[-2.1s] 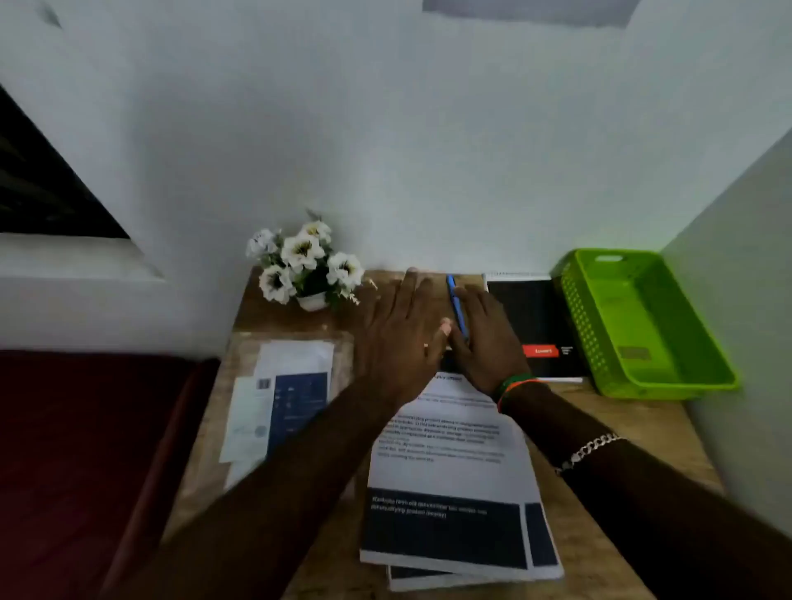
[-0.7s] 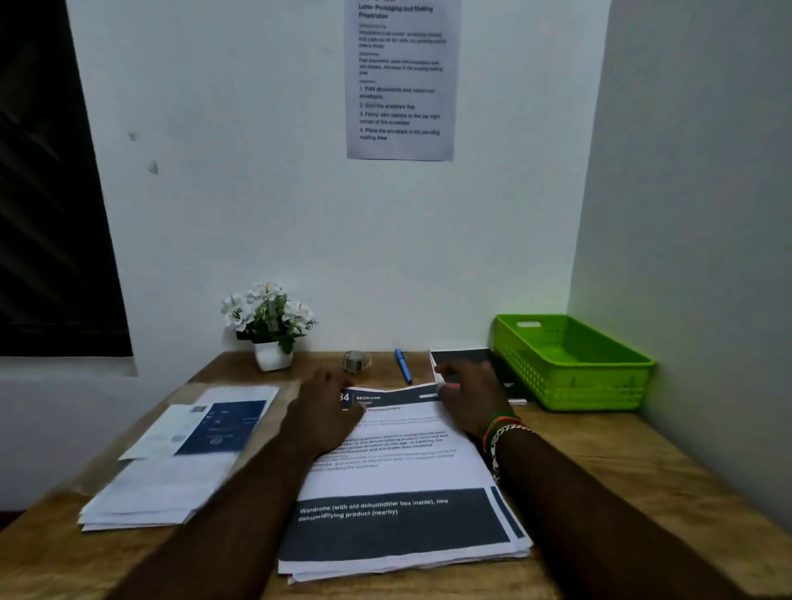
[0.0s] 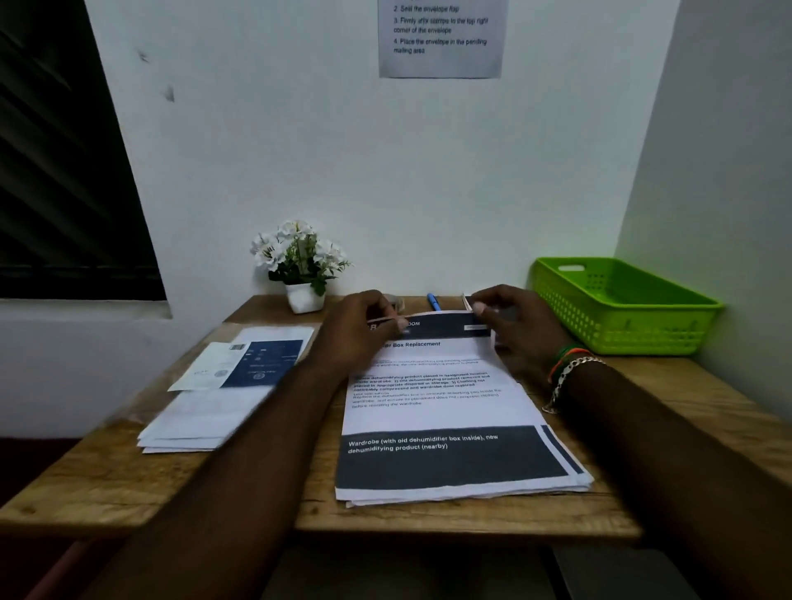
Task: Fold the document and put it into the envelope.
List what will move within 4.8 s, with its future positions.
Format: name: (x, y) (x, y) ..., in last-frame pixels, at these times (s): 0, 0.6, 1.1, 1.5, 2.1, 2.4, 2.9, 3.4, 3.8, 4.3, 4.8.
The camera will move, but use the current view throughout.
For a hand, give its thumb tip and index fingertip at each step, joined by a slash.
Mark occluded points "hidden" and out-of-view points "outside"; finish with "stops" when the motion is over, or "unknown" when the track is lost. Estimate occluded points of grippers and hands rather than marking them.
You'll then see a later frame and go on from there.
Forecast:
printed document sheet: (436, 390) (446, 414) (450, 398) (455, 390) (443, 383) (441, 378) (440, 384) (437, 378) (443, 377) (452, 363) (439, 363)
left hand: (405, 323)/(394, 326) (414, 371)/(409, 356) (429, 328)/(415, 324) (391, 321)/(386, 324) (403, 324)/(395, 327) (400, 321)/(394, 323) (410, 362)/(401, 361) (408, 364)/(413, 342) (435, 324)/(424, 317) (386, 316)/(377, 321) (408, 314)/(403, 319)
right hand: (474, 306)/(475, 305) (453, 363)/(460, 359) (444, 330)/(447, 336) (460, 319)/(468, 328) (467, 319)/(477, 324) (493, 325)/(497, 320) (482, 349)/(486, 354) (450, 347)/(455, 350) (449, 323)/(455, 326) (463, 326)/(474, 329) (464, 322)/(472, 326)

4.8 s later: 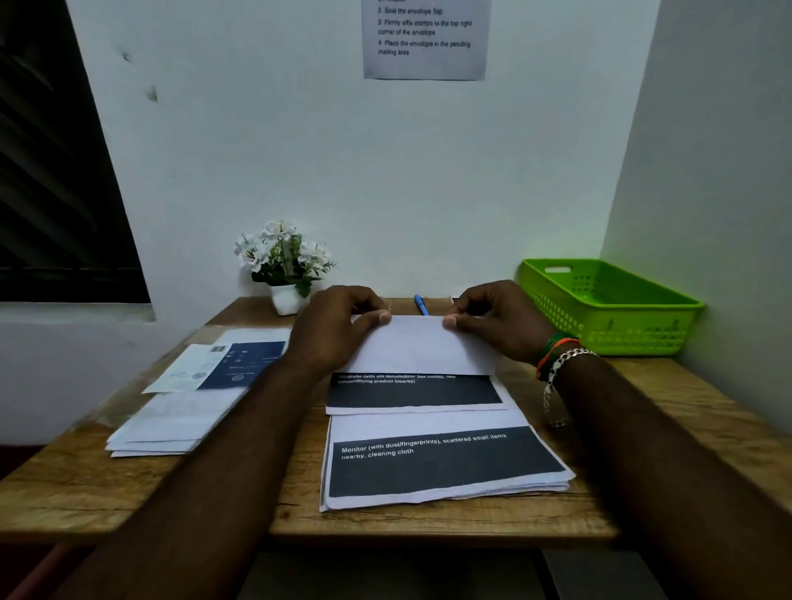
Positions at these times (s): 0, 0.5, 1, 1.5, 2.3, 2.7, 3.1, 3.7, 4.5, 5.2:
printed document sheet: (415, 361) (411, 360) (421, 381) (418, 378) (428, 342) (417, 330) (413, 316) (424, 371) (418, 373) (418, 373)
left hand: (389, 313)/(385, 319) (387, 296)/(361, 338) (401, 382)/(398, 357) (392, 353)/(406, 346) (367, 306)/(366, 306) (378, 299)/(375, 300) (366, 292)/(361, 294) (383, 363)/(379, 361) (113, 439)/(139, 397) (116, 438)/(138, 403)
right hand: (446, 321)/(454, 325) (482, 334)/(483, 334) (462, 369)/(463, 376) (429, 351)/(436, 352) (452, 318)/(461, 322) (443, 305)/(449, 312) (483, 292)/(484, 293) (491, 371)/(500, 361) (207, 443)/(186, 436) (221, 440)/(212, 433)

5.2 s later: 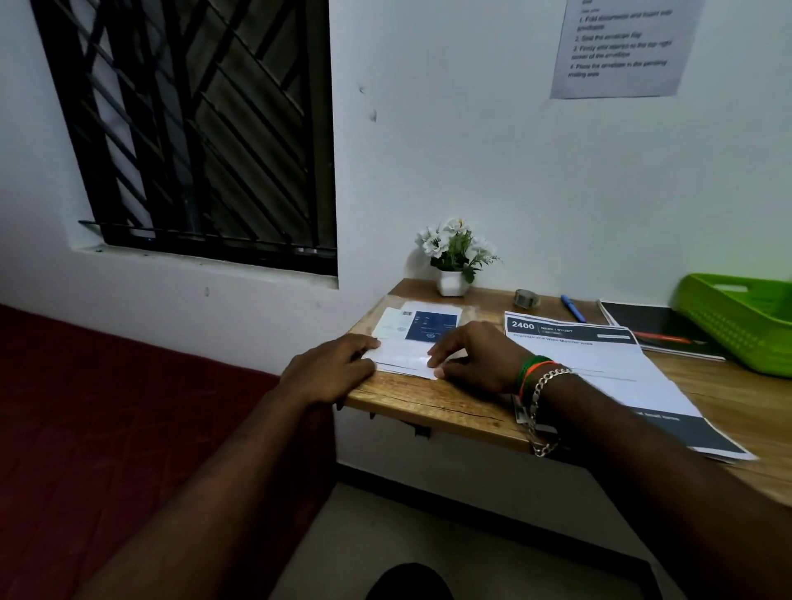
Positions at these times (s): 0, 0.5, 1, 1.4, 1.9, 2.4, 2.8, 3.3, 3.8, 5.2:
white envelope: (403, 353) (405, 353) (410, 342) (441, 298) (505, 278) (536, 305) (535, 317) (538, 320) (529, 318) (506, 319)
left hand: (374, 355)/(378, 337) (375, 358)/(379, 337) (377, 359)/(381, 325) (432, 333)/(403, 270) (557, 317)/(538, 214) (566, 340)/(585, 257) (563, 343)/(580, 277) (567, 353)/(586, 276) (562, 354)/(587, 275) (545, 347)/(541, 279)
right hand: (438, 371)/(431, 365) (441, 368)/(432, 364) (443, 333)/(439, 341) (499, 269)/(488, 278) (587, 255)/(608, 231) (620, 309)/(609, 307) (626, 318)/(614, 312) (624, 317)/(611, 308) (613, 325)/(608, 308) (616, 373)/(616, 351)

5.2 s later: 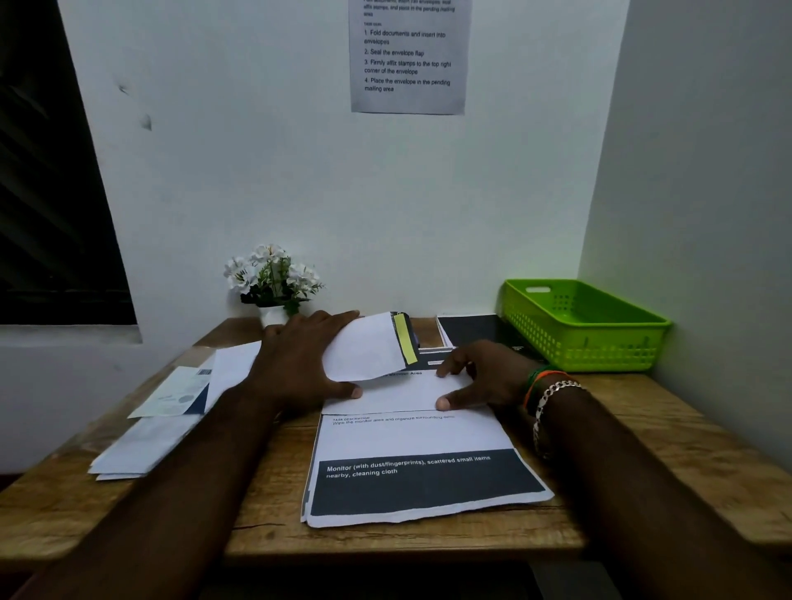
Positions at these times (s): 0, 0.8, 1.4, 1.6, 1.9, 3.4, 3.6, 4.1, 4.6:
printed document sheet: (398, 393) (412, 381) (470, 287) (459, 310) (455, 323) hidden hidden hidden hidden
white envelope: (324, 359) (322, 353) (321, 351) (319, 349) (318, 347) (350, 351) (354, 353) (355, 357) (385, 272)
left hand: (363, 388)/(353, 308) (362, 379)/(345, 302) (364, 385)/(343, 302) (361, 385)/(341, 301) (358, 386)/(340, 301) (396, 385)/(378, 295) (394, 385)/(385, 293) (399, 392)/(400, 298) (462, 287)/(435, 257)
right hand: (438, 404)/(441, 376) (452, 385)/(456, 363) (516, 293)/(522, 288) (505, 305)/(509, 297) (503, 312)/(503, 303) (466, 319)/(465, 311) (455, 317)/(448, 328) (430, 345)/(438, 330) (465, 287)/(476, 272)

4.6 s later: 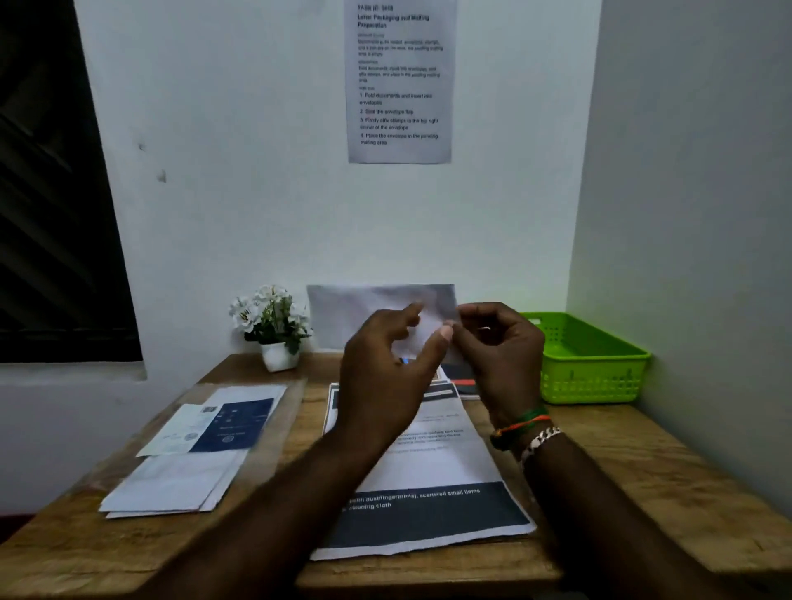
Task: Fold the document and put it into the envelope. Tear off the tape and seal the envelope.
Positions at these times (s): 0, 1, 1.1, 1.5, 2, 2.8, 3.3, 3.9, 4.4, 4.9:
white envelope: (377, 314) (372, 419) (372, 419) (383, 431) (395, 427) stops
small tape roll with stamps: hidden (358, 360) (358, 360) (358, 360) (358, 360) (353, 358) (363, 376) (375, 382) (355, 363) (351, 357)
small adhesive stamp: hidden hidden hidden hidden hidden hidden hidden (387, 384) (408, 373) (434, 372)
left hand: (446, 329)/(422, 300) (314, 411)/(310, 408) (311, 411)/(309, 407) (349, 410)/(351, 394) (392, 432)/(381, 414) (391, 427)/(373, 408) (379, 377)/(376, 357) (371, 374)/(376, 368) (359, 361)/(353, 345) (356, 351)/(349, 366)
right hand: (451, 326)/(460, 313) (451, 426)/(450, 428) (455, 426)/(455, 428) (458, 434)/(457, 434) (410, 366)/(403, 363) (351, 364)/(361, 365) (371, 380)/(378, 370) (396, 381)/(403, 379) (421, 369)/(422, 372) (437, 369)/(453, 369)

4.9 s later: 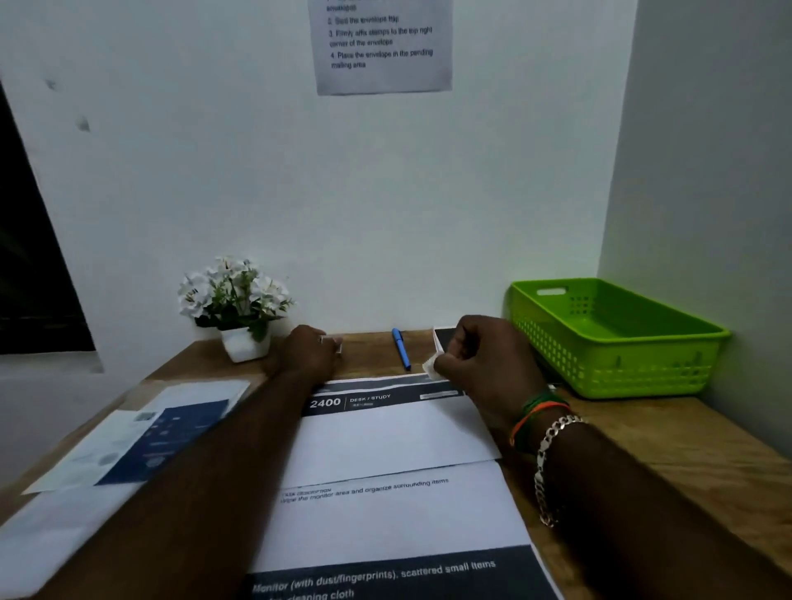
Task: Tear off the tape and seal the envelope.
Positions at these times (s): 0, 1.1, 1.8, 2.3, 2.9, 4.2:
small adhesive stamp: (432, 366) (438, 368) (433, 393) (441, 384) (474, 396) (453, 415)
left hand: (340, 337)/(332, 355) (432, 379)/(433, 367) (426, 384)/(432, 337) (438, 376)/(424, 329) (442, 440)/(437, 411) (452, 429)/(453, 402)
right hand: (437, 362)/(458, 362) (447, 377)/(447, 360) (438, 390)/(444, 387) (445, 379)/(440, 367) (474, 395)/(482, 397) (458, 412)/(481, 412)

